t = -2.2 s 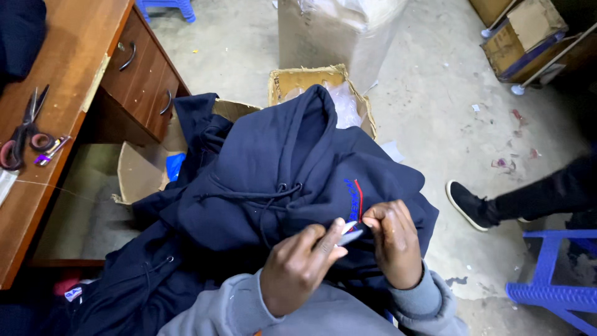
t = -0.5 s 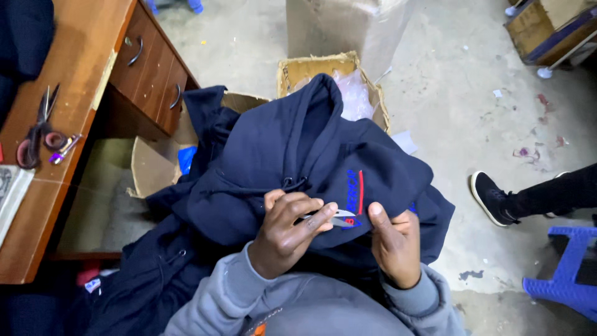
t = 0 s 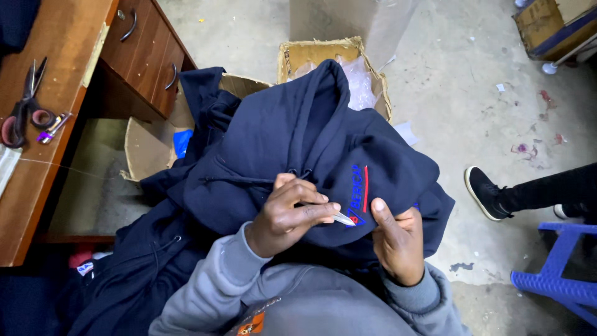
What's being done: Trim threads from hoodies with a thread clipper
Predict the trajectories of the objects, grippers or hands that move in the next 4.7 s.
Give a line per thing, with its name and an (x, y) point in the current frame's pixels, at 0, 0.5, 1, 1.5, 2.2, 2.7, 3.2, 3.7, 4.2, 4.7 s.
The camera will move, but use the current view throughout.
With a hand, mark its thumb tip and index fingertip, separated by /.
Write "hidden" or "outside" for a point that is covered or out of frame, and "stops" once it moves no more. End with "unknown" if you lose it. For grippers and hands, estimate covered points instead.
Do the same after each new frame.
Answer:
small metal thread clipper: (339, 217) (341, 214) (334, 215) (349, 222) (313, 213) (323, 216) stops
left hand: (333, 218)/(338, 207) (341, 220)/(342, 207) (333, 220)/(335, 201) (346, 229)/(353, 213) (315, 220)/(319, 203) (326, 222)/(328, 205) (327, 223)/(330, 206) (324, 224)/(329, 206) (326, 224)/(329, 208) (324, 220)/(330, 207)
right hand: (376, 199)/(360, 201) (374, 209)/(360, 215) (384, 206)/(361, 204) (373, 229)/(366, 217) (360, 213)/(367, 184) (357, 214)/(370, 187) stops

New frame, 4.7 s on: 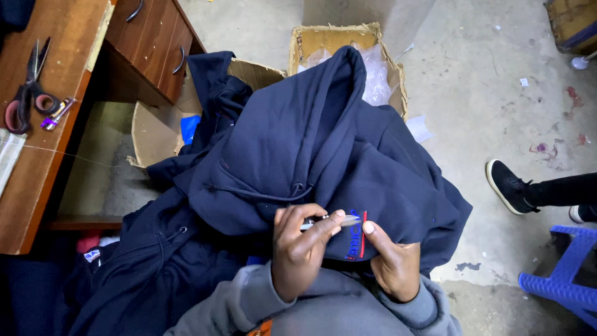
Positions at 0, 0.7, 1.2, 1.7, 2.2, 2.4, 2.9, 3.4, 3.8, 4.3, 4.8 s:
left hand: (336, 225)/(344, 214) (334, 217)/(348, 212) (336, 222)/(344, 211) (339, 233)/(344, 219) (341, 233)/(345, 219) (338, 225)/(344, 218) (336, 220)/(345, 217) (338, 235)/(339, 220) (326, 223)/(330, 211) (327, 230)/(334, 214) (322, 229)/(333, 214)
right hand: (368, 223)/(388, 194) (371, 222)/(386, 193) (376, 218)/(387, 188) (380, 218)/(391, 184) (377, 219)/(392, 186) (375, 220)/(389, 186) (377, 222)/(387, 187) (359, 226)/(368, 198) (368, 219)/(359, 192) (370, 224)/(363, 196) (369, 225)/(361, 201)

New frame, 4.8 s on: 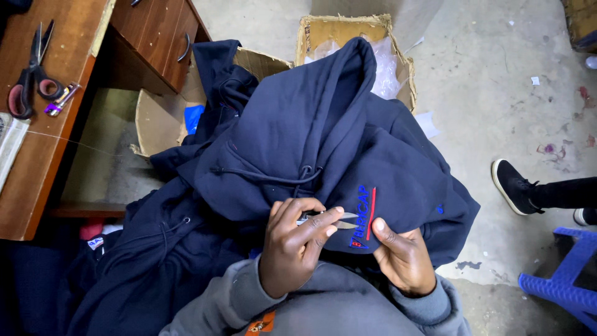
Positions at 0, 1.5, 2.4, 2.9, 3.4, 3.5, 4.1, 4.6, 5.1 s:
small metal thread clipper: (333, 220) (336, 222) (337, 224) (338, 223) (331, 216) (336, 234) (331, 230) stops
left hand: (329, 225)/(341, 210) (333, 227)/(343, 212) (336, 224)/(343, 216) (335, 227)/(344, 215) (331, 225)/(335, 208) (336, 240)/(339, 222) (331, 236)/(337, 220) stops
right hand: (376, 222)/(368, 197) (375, 224)/(367, 197) (374, 228)/(357, 218) (374, 229)/(370, 199) (385, 221)/(371, 197) (381, 225)/(373, 197) (377, 222)/(370, 196) (376, 221)/(368, 195) (374, 221)/(360, 201)

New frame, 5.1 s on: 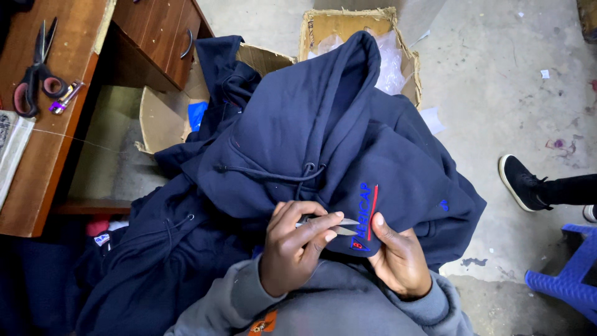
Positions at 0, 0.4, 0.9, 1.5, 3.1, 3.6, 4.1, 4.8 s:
small metal thread clipper: (335, 225) (333, 224) (335, 226) (336, 222) (281, 159) (312, 186) (320, 199) (240, 126)
navy hoodie with embroidered logo: (330, 154) (331, 153) (331, 153) (330, 153) (340, 163) (363, 185) (346, 186) (305, 138)
navy hoodie with embroidered logo: (226, 77) (226, 77) (226, 77) (226, 77) (226, 77) (226, 77) (226, 77) (237, 107)
left hand: (330, 231)/(340, 215) (332, 229)/(339, 215) (334, 230)/(341, 215) (335, 222)/(341, 216) (286, 145)/(288, 102) (326, 181)/(339, 156) (329, 205)/(345, 182) (244, 123)/(242, 125)
right hand: (376, 217)/(363, 197) (377, 217)/(361, 199) (378, 217)/(361, 197) (375, 218)/(361, 199) (376, 251)/(383, 209) unknown

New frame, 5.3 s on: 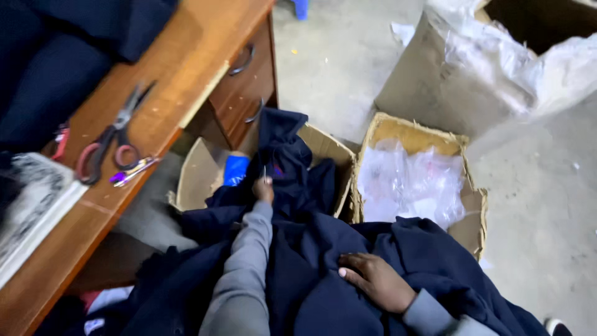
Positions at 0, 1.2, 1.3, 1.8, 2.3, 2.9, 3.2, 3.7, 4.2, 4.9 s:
small metal thread clipper: (265, 175) outside outside hidden hidden outside outside outside outside outside
navy hoodie with embroidered logo: (282, 173) outside outside outside outside outside outside outside outside outside
left hand: (269, 175)/(272, 176) outside outside unknown
right hand: (339, 271)/(335, 261) outside outside outside outside outside outside outside outside outside

